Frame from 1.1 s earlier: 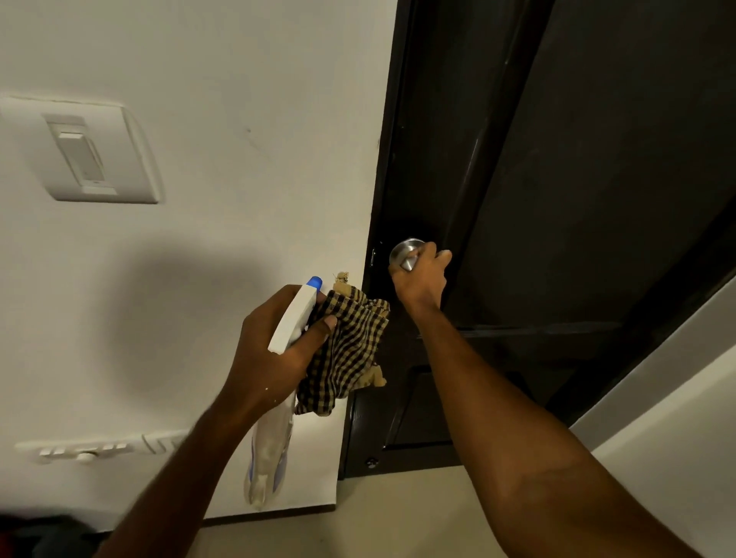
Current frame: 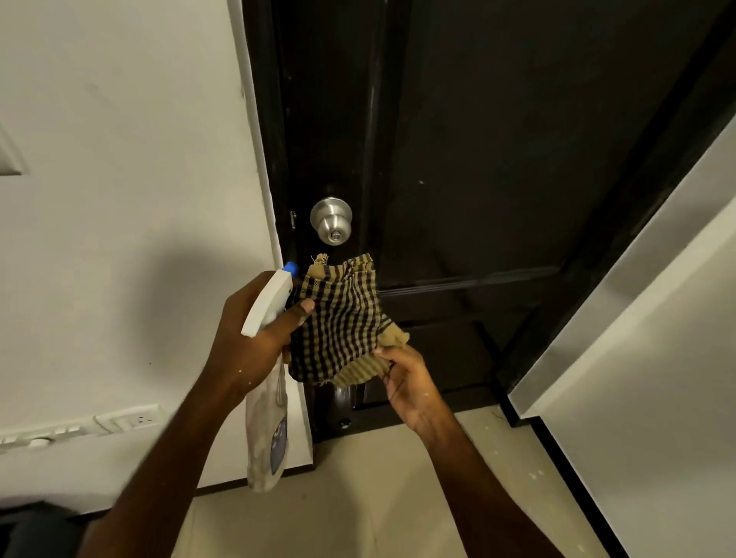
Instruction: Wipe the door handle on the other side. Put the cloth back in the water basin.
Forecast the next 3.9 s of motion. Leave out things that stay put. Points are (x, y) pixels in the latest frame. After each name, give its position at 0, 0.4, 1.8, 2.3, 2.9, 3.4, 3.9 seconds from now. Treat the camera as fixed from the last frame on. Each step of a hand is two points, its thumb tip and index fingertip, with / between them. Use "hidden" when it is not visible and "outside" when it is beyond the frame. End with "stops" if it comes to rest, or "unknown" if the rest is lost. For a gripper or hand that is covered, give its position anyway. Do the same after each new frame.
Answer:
clear spray bottle with white head and blue nozzle: (268, 382) (264, 413) hidden hidden hidden hidden hidden
black and tan checkered cloth: (342, 322) (358, 367) hidden hidden hidden outside hidden
left hand: (318, 299)/(295, 274) (325, 339)/(313, 314) unknown
right hand: (371, 353)/(369, 336) (395, 360)/(397, 348) unknown

